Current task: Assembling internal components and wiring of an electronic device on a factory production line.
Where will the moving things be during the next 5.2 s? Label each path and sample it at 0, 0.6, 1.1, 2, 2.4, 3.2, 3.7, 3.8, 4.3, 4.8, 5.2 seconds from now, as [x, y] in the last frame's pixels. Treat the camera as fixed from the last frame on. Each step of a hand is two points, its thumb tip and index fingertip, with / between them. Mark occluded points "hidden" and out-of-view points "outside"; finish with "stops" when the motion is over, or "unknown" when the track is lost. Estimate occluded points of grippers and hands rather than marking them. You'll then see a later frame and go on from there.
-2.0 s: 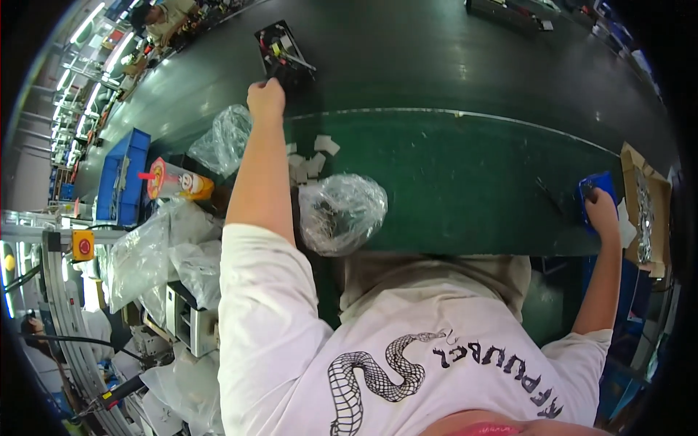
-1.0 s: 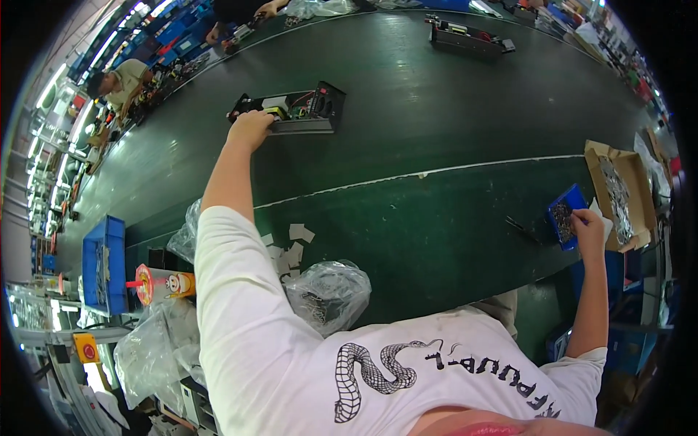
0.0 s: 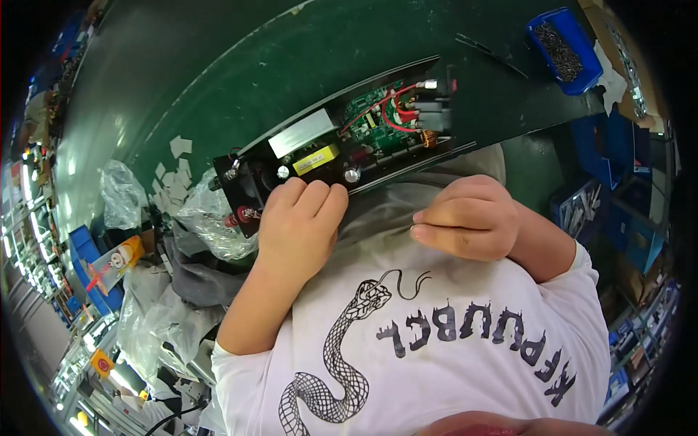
open black inverter chassis with circuit board: [338, 145] [343, 151] [345, 150] [347, 155] [344, 150] [344, 150] [344, 150] [337, 150] [339, 161] stops
left hand: [328, 210]/[337, 197] [258, 235]/[225, 209] [308, 215]/[272, 212] [288, 218]/[242, 204] [335, 277]/[329, 260] [399, 263]/[421, 245] [388, 209]/[392, 203] [379, 189]/[382, 182] [376, 172]/[378, 168] [379, 174]/[381, 171] [383, 177]/[382, 172]
right hand: [428, 235]/[419, 233] [397, 229]/[389, 230] [398, 221]/[390, 218] [398, 217]/[393, 213] [422, 268]/[413, 256] [426, 268]/[418, 252] [431, 201]/[437, 195] [432, 182]/[438, 174] [432, 159]/[429, 157] [424, 152]/[429, 157] [414, 159]/[439, 168]

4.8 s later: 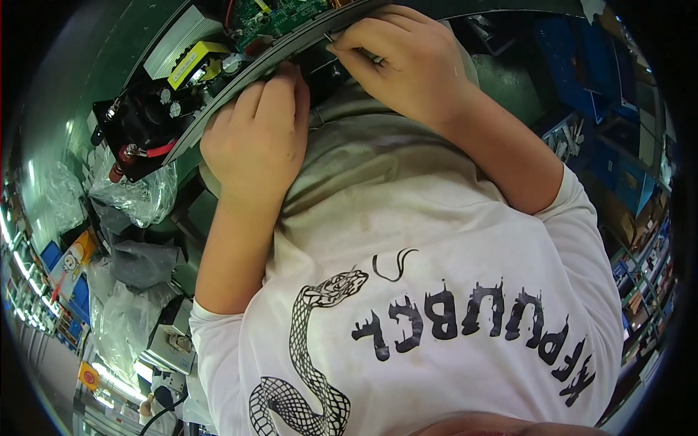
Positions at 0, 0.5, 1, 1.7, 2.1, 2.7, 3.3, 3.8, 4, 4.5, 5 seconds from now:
open black inverter chassis with circuit board: [218, 63] [217, 60] [217, 58] [223, 56] [216, 52] [220, 54] [229, 51] [234, 48] [234, 50] [231, 45] [238, 40]
left hand: [292, 79]/[290, 71] [297, 80]/[291, 72] [298, 82]/[291, 80] [298, 83]/[288, 86] [281, 74]/[272, 75] [278, 80]/[268, 91] [278, 88]/[262, 69] [271, 93]/[268, 77] [271, 93]/[268, 77] [283, 78]/[280, 49] [284, 68]/[281, 59]
right hand: [342, 35]/[348, 38] [331, 46]/[364, 46] [348, 31]/[342, 11] [356, 7]/outside [358, 25]/[345, 14] [335, 36]/[323, 15] [349, 56]/[336, 26] [367, 52]/[340, 28] [365, 52]/[340, 27] [351, 44]/[316, 20] [354, 33]/[337, 30]

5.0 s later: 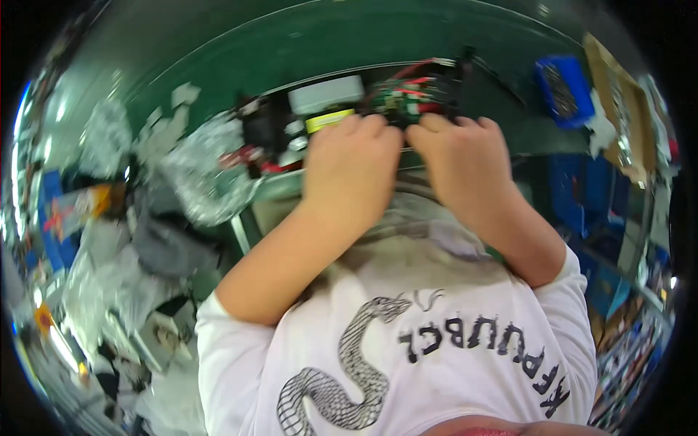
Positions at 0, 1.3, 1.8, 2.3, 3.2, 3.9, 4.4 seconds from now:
open black inverter chassis with circuit board: [354, 114] [344, 93] [344, 93] [341, 102] [319, 99] outside hidden
left hand: [382, 157]/[384, 151] [200, 184]/[189, 179] [327, 210]/[327, 201] [302, 185]/[296, 178] [315, 196]/[310, 189] [309, 168]/[299, 160] [311, 175]/[302, 166]
right hand: [434, 152]/[426, 147] [396, 195]/[396, 185] [348, 208]/[342, 201] [346, 147]/[349, 142] [351, 148]/[341, 133] [327, 11]/outside outside

